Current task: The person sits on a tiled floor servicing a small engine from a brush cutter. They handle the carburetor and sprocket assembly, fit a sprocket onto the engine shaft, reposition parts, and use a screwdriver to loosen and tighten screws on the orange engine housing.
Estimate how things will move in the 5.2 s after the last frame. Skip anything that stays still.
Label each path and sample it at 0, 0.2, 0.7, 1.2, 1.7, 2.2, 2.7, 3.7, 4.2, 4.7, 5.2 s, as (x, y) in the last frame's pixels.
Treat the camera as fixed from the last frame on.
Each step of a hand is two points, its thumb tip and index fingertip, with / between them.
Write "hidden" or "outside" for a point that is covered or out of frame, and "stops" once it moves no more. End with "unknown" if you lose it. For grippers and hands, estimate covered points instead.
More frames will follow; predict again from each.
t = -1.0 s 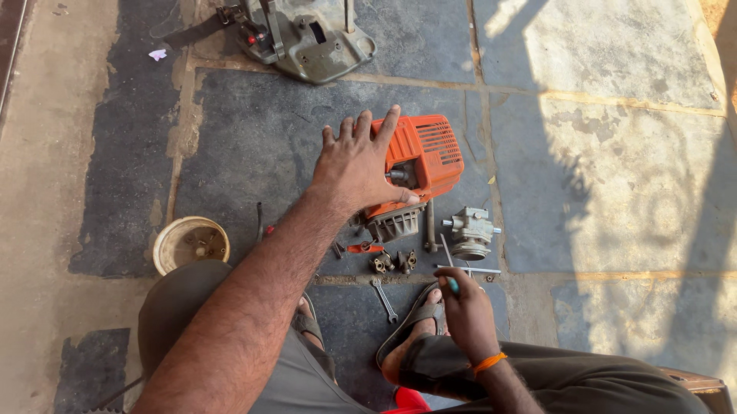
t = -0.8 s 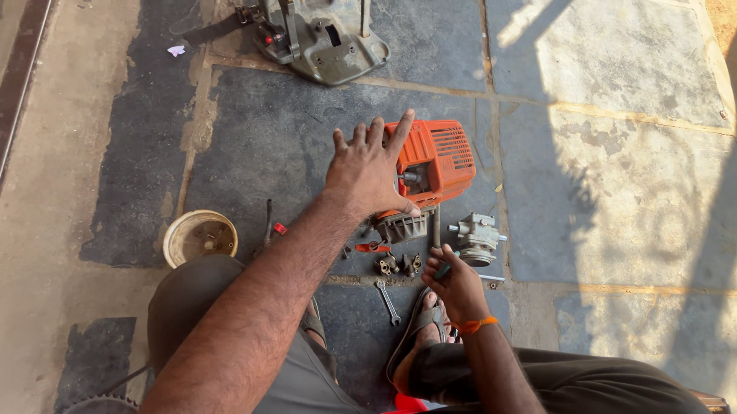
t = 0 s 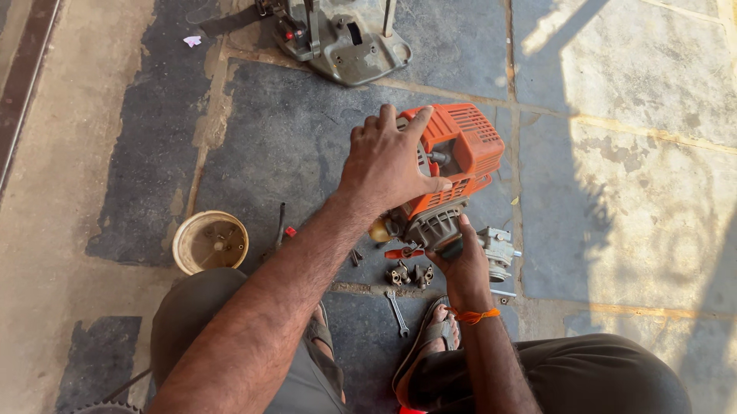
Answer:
orange brush cutter engine: (440, 178) (440, 180) (446, 213) (434, 205) (437, 204) (424, 205) (417, 202) (417, 200) (414, 199) stops
teal-handled screwdriver: (483, 269) (490, 262) (511, 242) (493, 222) (543, 244) (511, 206) (488, 194) (470, 185) (471, 195) (471, 204) hidden
left hand: (446, 193)/(423, 106) (447, 180)/(407, 109) (433, 177)/(406, 159) (420, 161)/(389, 142) (431, 174)/(417, 152) (452, 222)/(460, 200) (458, 231)/(457, 221) (458, 265)/(418, 175) (466, 263)/(437, 183) (479, 252)/(438, 184) (470, 243)/(438, 179)
right hand: (467, 221)/(447, 219) (481, 215)/(460, 223) (486, 221)/(490, 247) (476, 212)/(486, 229) (526, 233)/(525, 243) (492, 198)/(511, 220) (469, 190)/(493, 213) (448, 186)/(478, 193) (440, 191)/(478, 204) (447, 195)/(488, 211) (455, 183)/(480, 201)

